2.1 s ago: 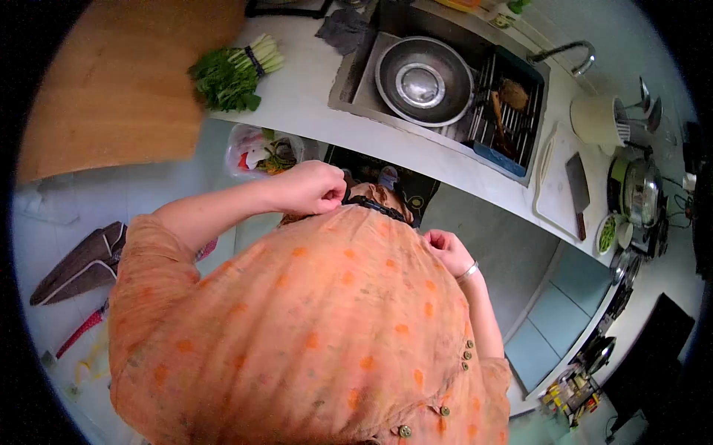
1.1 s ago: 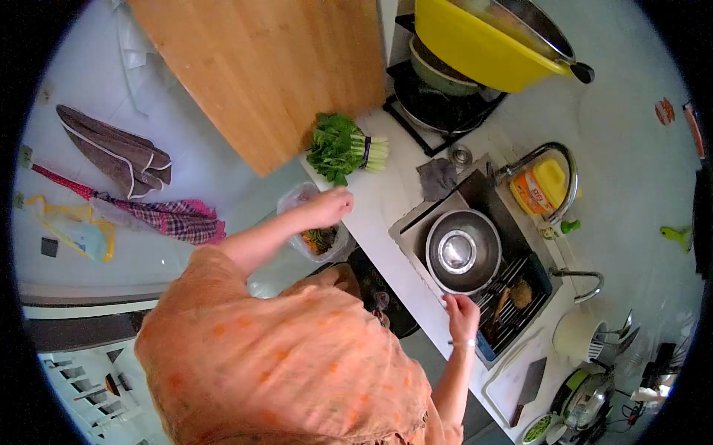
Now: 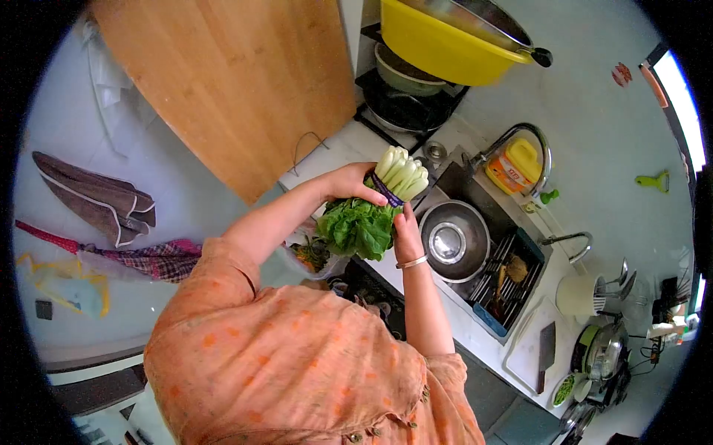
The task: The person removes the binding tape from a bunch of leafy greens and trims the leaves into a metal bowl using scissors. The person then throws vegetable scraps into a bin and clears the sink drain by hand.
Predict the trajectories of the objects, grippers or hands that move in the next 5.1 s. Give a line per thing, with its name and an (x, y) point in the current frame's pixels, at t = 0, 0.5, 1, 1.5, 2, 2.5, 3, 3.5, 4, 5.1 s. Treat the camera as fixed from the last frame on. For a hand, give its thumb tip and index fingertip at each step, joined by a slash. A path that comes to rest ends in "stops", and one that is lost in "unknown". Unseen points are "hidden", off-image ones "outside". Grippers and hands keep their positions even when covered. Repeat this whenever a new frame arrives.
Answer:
bunch of leafy greens: (371, 208) (392, 221) (420, 227) (409, 214) (411, 210) (424, 198) (414, 192) (410, 208) (494, 220) (534, 295)
purple binding tape: (387, 191) (408, 198) (441, 209) (430, 207) (430, 209) (433, 203) (430, 199) (434, 201) (499, 225) (558, 254)
left hand: (384, 204)/(393, 177) (406, 213)/(399, 163) (433, 229)/(431, 223) (428, 218)/(425, 204) (431, 230)/(426, 219) (427, 215)/(422, 204) (419, 213)/(417, 207) (425, 199)/(419, 194) (499, 241)/(497, 229) (558, 185)/(557, 189)
right hand: (394, 212)/(395, 187) (389, 225)/(410, 194) (401, 218)/(444, 194) (399, 219)/(435, 192) (394, 213)/(436, 192) (405, 198)/(439, 187) (392, 197)/(432, 186) (399, 208)/(442, 190) (472, 220)/(506, 215) (544, 302)/(544, 279)

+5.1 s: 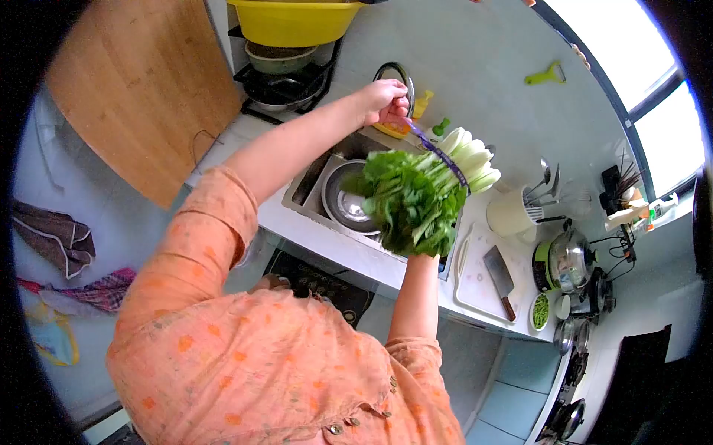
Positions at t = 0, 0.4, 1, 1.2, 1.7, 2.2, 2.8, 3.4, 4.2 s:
bunch of leafy greens: (423, 195) (416, 212) (435, 234) (433, 233) (419, 223) (360, 218) hidden hidden hidden
purple binding tape: (437, 151) (431, 175) (455, 193) (452, 188) (453, 184) (414, 149) (232, 171) (150, 202) (158, 203)
left hand: (407, 88)/(406, 92) (439, 111)/(438, 113) (427, 173)/(449, 164) (436, 183)/(444, 172) (443, 161)/(438, 161) (438, 119)/(437, 117) (153, 115)/(157, 120) (130, 191)/(137, 190) (153, 198)/(156, 197)
right hand: (441, 200)/(436, 182) (424, 224)/(423, 199) (435, 230)/(434, 209) (431, 234)/(430, 212) (427, 229)/(422, 206) (376, 230)/(366, 205) unknown

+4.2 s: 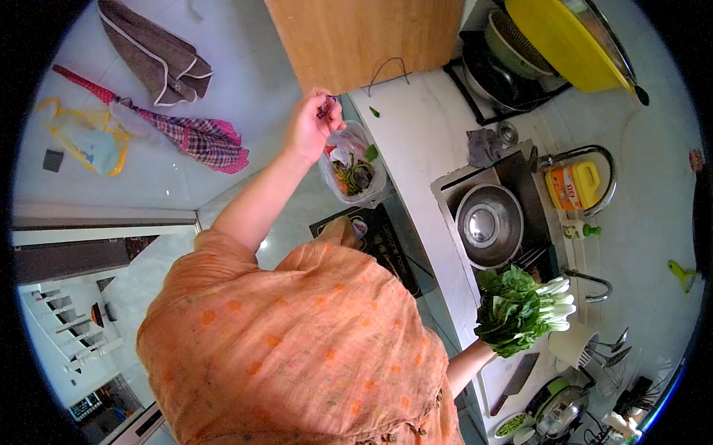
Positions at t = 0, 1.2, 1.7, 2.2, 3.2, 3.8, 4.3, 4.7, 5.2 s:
bunch of leafy greens: hidden hidden hidden hidden (530, 307) (510, 250) (515, 229) stops
left hand: (323, 98)/(328, 100) (352, 174)/(353, 171) (371, 155)/(368, 147) (349, 173)/(356, 163) (549, 319)/(553, 285) (532, 241)/(522, 240) (533, 222)/(533, 204) (540, 200)/(536, 211) (532, 190)/(531, 203)

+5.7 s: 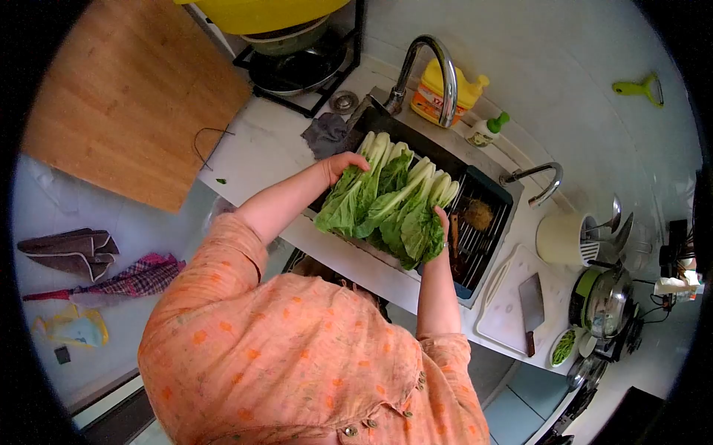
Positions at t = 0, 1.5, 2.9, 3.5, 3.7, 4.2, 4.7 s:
bunch of leafy greens: (385, 198) (392, 198) (293, 219) (290, 221) (296, 222) (288, 215) (288, 215)
large metal bowl: hidden (396, 193) (302, 216) stops
left hand: (364, 166)/(373, 173) (367, 183)/(371, 171) (264, 179)/(264, 172) (313, 234)/(313, 222) (304, 232)/(303, 217) (360, 260)/(356, 246) (370, 266)/(367, 257)
right hand: (433, 205)/(422, 199) (414, 212)/(425, 223) (334, 268)/(337, 273) (336, 247)/(333, 240) (394, 235)/(395, 229) unknown

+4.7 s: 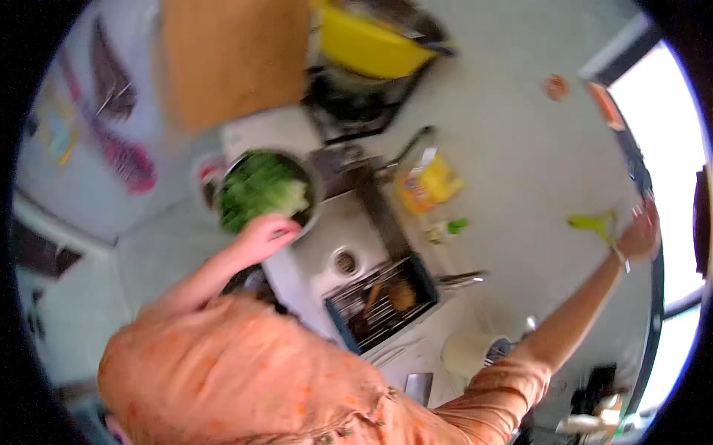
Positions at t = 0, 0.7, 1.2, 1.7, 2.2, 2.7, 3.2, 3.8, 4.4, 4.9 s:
bunch of leafy greens: (261, 192) (261, 192) (261, 202) (261, 214) (277, 219) (275, 220) (293, 226) (292, 232) (285, 234) (264, 198)
large metal bowl: (269, 197) (269, 197) (272, 203) (270, 207) (274, 216) (277, 219) (281, 226) (278, 226) (281, 231) (275, 192)
black-handled scissors: (642, 209) (288, 232) (301, 242) (296, 248) (317, 170) (263, 185) (243, 172) (258, 168) (301, 239) (218, 230)
left hand: (294, 237)/(296, 232) (285, 230)/(277, 246) (281, 188)/(290, 174) (257, 191)/(257, 176) (240, 201)/(238, 213) (236, 164)/(241, 158) (274, 160)/(279, 159) (276, 160)/(279, 158) (220, 180)/(227, 176) (300, 148)/(306, 145)
right hand: (646, 203)/(645, 195) (275, 231)/(280, 230) (289, 230)/(301, 233) (283, 241)/(301, 241) (309, 169)/(327, 155) (258, 177)/(255, 189) (255, 166)/(236, 172) (272, 158)/(250, 166) (304, 224)/(309, 236) (221, 216)/(225, 226)

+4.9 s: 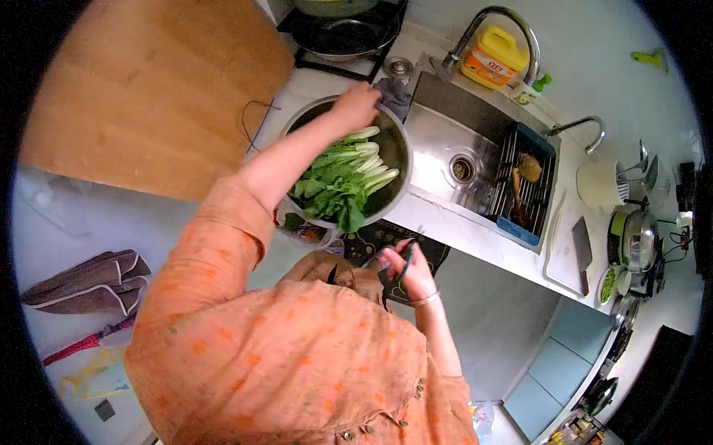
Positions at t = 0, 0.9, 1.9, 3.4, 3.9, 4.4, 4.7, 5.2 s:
bunch of leafy greens: (343, 178) (324, 161) stops
black-handled scissors: (398, 264) (379, 214) (386, 205) (492, 205) (512, 209) (487, 215) (470, 211) (483, 205)
leafy green stalk: hidden (362, 181) (363, 187) (477, 190) (475, 185) hidden hidden hidden
leafy green stalk: hidden hidden hidden hidden hidden (414, 189) (429, 201) (459, 190)
left hand: (375, 107)/(376, 98) (368, 185)/(364, 179) (371, 216)/(377, 177) (491, 194)/(483, 193) (492, 196)/(485, 182) (416, 196)/(414, 183) (451, 191)/(440, 177) (486, 185)/(476, 175)
right hand: (387, 250)/(395, 251) (369, 196)/(371, 218) (380, 198)/(394, 207) (489, 202)/(480, 196) (511, 194)/(499, 212) (482, 209)/(475, 219) (464, 209)/(464, 214) (482, 195)/(470, 207)

